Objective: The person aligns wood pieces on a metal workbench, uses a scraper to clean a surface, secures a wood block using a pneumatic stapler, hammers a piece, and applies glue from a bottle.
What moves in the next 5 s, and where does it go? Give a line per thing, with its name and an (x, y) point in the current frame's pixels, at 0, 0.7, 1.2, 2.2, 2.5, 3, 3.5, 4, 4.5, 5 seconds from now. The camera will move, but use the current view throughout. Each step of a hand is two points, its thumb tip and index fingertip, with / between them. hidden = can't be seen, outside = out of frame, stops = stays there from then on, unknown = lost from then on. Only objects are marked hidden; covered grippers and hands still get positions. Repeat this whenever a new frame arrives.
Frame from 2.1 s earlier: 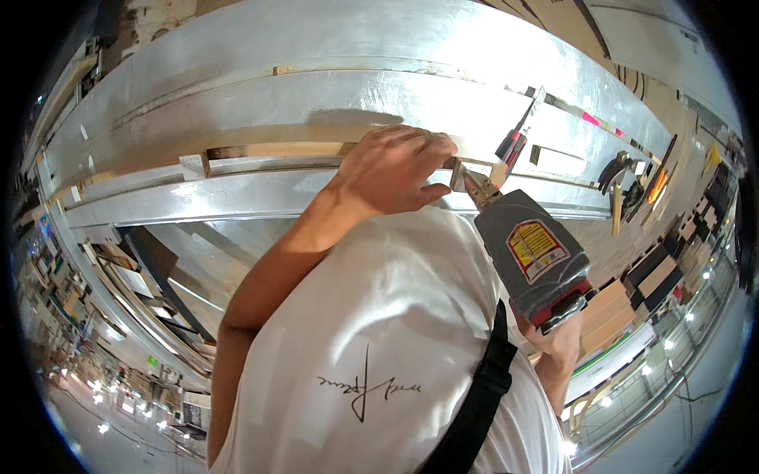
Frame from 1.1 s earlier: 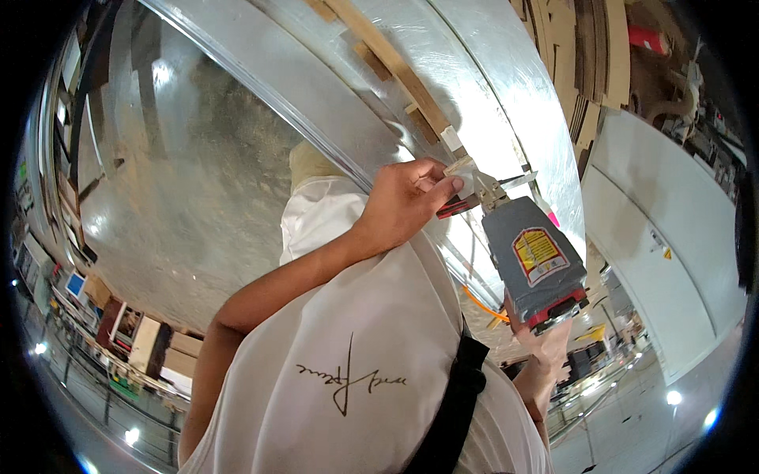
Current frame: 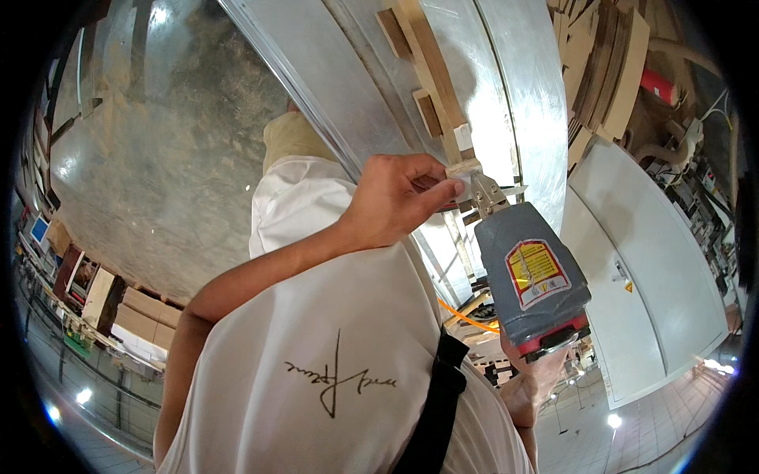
grey and red pneumatic stapler: (529, 273) (531, 278) (529, 278) (527, 272) (527, 282) (524, 278) (547, 293) (507, 281) stops
long wooden board with attached blocks: (425, 53) (425, 53) (425, 53) (425, 53) (425, 53) (425, 53) (425, 53) outside outside outside
left hand: (459, 188)/(445, 191) (457, 188)/(445, 191) (457, 190)/(448, 190) (456, 194)/(443, 194) (457, 195)/(447, 194) (455, 194)/(445, 193) (441, 194)/(431, 185) (425, 110)/(452, 87) (450, 115)/(443, 73) (475, 141)/(438, 66)
right hand: (505, 317)/(515, 300) (505, 320)/(515, 300) (504, 320)/(514, 300) (503, 322)/(515, 303) (504, 326)/(516, 305) (501, 326)/(514, 305) (513, 318)/(519, 312) (500, 294)/(516, 294) (499, 276)/(519, 284) (493, 198)/(527, 170)

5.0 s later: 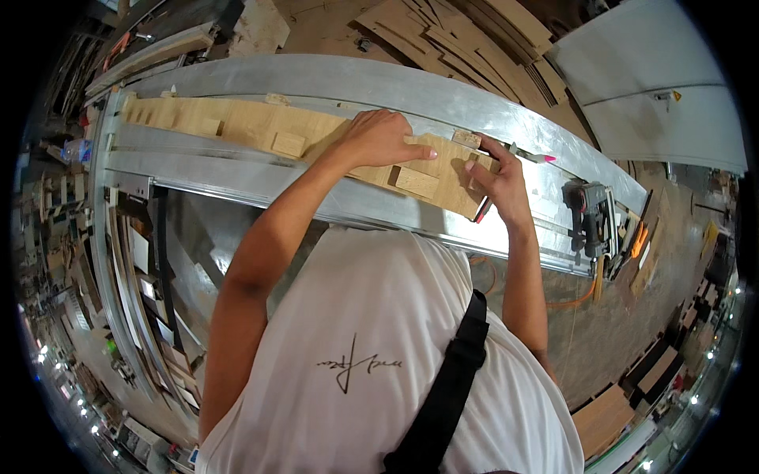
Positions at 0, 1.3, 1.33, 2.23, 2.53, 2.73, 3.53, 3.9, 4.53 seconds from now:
long wooden board with attached blocks: (296, 133) (341, 130) (342, 131) (324, 118) (308, 117) stops
claw hammer with wooden handle: (600, 263) (614, 264) (615, 266) (615, 249) (511, 189) (502, 189) (509, 179) (510, 183) (495, 175)
left hand: (433, 158)/(389, 150) (428, 173)/(433, 144) (428, 173)/(432, 144) (442, 171)/(441, 142) stops
right hand: (468, 167)/(473, 138) (615, 286)/(619, 287) (617, 287)/(621, 289) (587, 240)/(588, 229) (507, 213)/(518, 217) (501, 209)/(514, 209) (508, 200)/(522, 204) (510, 206)/(523, 209) (494, 198)/(510, 202)

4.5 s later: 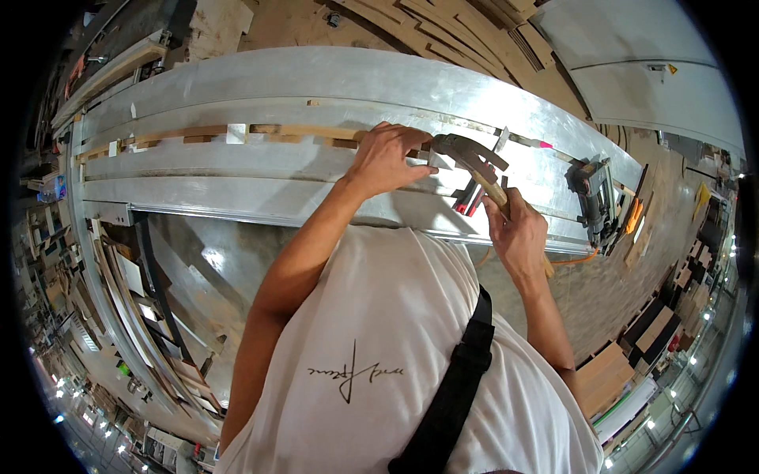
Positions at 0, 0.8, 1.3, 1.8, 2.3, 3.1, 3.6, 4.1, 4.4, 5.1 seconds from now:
long wooden board with attached blocks: (268, 132) (284, 138) (278, 132) (272, 134) stops
claw hammer with wooden handle: (489, 184) (509, 191) (622, 232) (617, 227) stops
small white glue bottle: (530, 141) (530, 141) (530, 141) (530, 141) (485, 210) (470, 178) (471, 179) (508, 169) (475, 110) (428, 113)
small pink bottle cap: (546, 145) (546, 145) (546, 145) (546, 145) (484, 194) (400, 115) (398, 116) (381, 112) (375, 114) (384, 113)
left hand: (430, 172)/(427, 141) (416, 169)/(417, 140) (418, 171)/(421, 139) (412, 179)/(419, 132) (488, 203)/(487, 183) (394, 117)/(400, 114) (392, 119)/(401, 115) (386, 115)/(396, 106) stops
right hand: (487, 201)/(504, 202) (498, 208)/(509, 211) (615, 236)/(622, 231) (537, 165)/(546, 145) (476, 220)/(475, 203) (470, 189)/(472, 184) (471, 192)/(471, 188) (499, 175)/(499, 171) (476, 113)/(470, 109) (432, 114)/(430, 108)

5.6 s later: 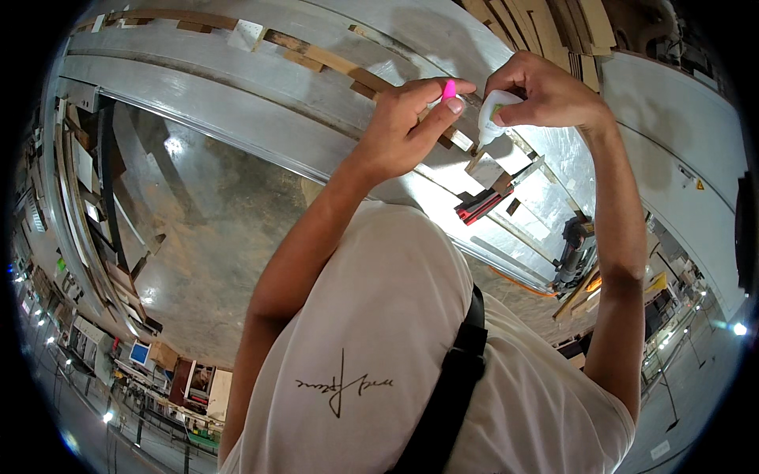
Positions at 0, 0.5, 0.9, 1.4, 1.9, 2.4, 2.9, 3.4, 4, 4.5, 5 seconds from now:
long wooden board with attached blocks: (293, 45) (293, 45) (293, 45) (290, 36) (301, 21) (303, 24) (304, 24) (304, 24) (304, 25) (304, 25) (290, 21)
small white glue bottle: (496, 116) (494, 117) (558, 124) (549, 209) (502, 152) (494, 130) (502, 135) (507, 137) (497, 128) (506, 135) (502, 180)
small pink bottle cap: (449, 90) (448, 89) (443, 82) (430, 90) (452, 46) (450, 48) (450, 47) (451, 48) (452, 48) (453, 48) (464, 35)
left hand: (457, 101)/(469, 87) (458, 104)/(466, 91) (453, 96)/(472, 83) (431, 91)/(428, 86) (456, 56)/(444, 46) stops
right hand: (500, 119)/(496, 110) (500, 119)/(494, 111) (565, 135)/(553, 118) (551, 218)/(543, 199) (502, 155)/(498, 153) (494, 135)/(491, 138) (502, 138)/(501, 137) (507, 142)/(503, 145) (496, 130)/(500, 131) (504, 138)/(506, 143) (507, 188)/(503, 168)

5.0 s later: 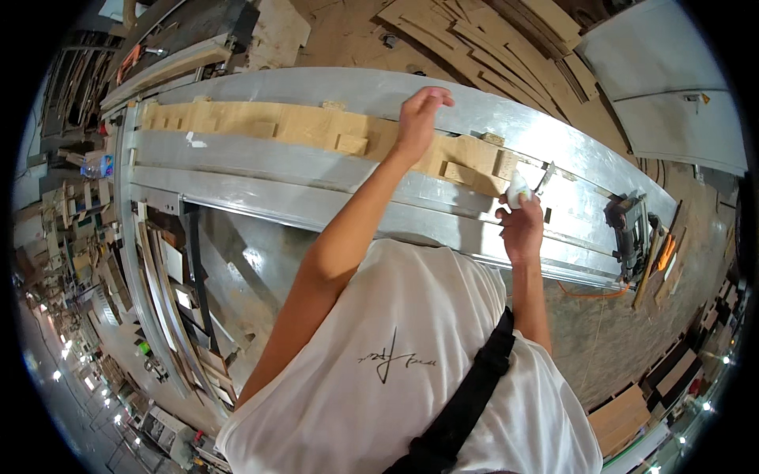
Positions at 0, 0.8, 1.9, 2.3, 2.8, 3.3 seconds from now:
small white glue bottle: (518, 192) (512, 188) (571, 229) (575, 230) (601, 187) (605, 182)
small pink bottle cap: (446, 100) (501, 164) (576, 209) (588, 214) (608, 184) (614, 174)
left hand: (438, 93)/(446, 99) (498, 142)/(507, 156) (586, 189)/(573, 202) (599, 198)/(591, 210) (521, 191)/(517, 176) (470, 203)/(464, 192)
right hand: (524, 196)/(517, 183) (513, 190)/(509, 179) (577, 227)/(566, 216) (581, 224)/(570, 210) (601, 196)/(604, 181) (619, 195)/(630, 176)

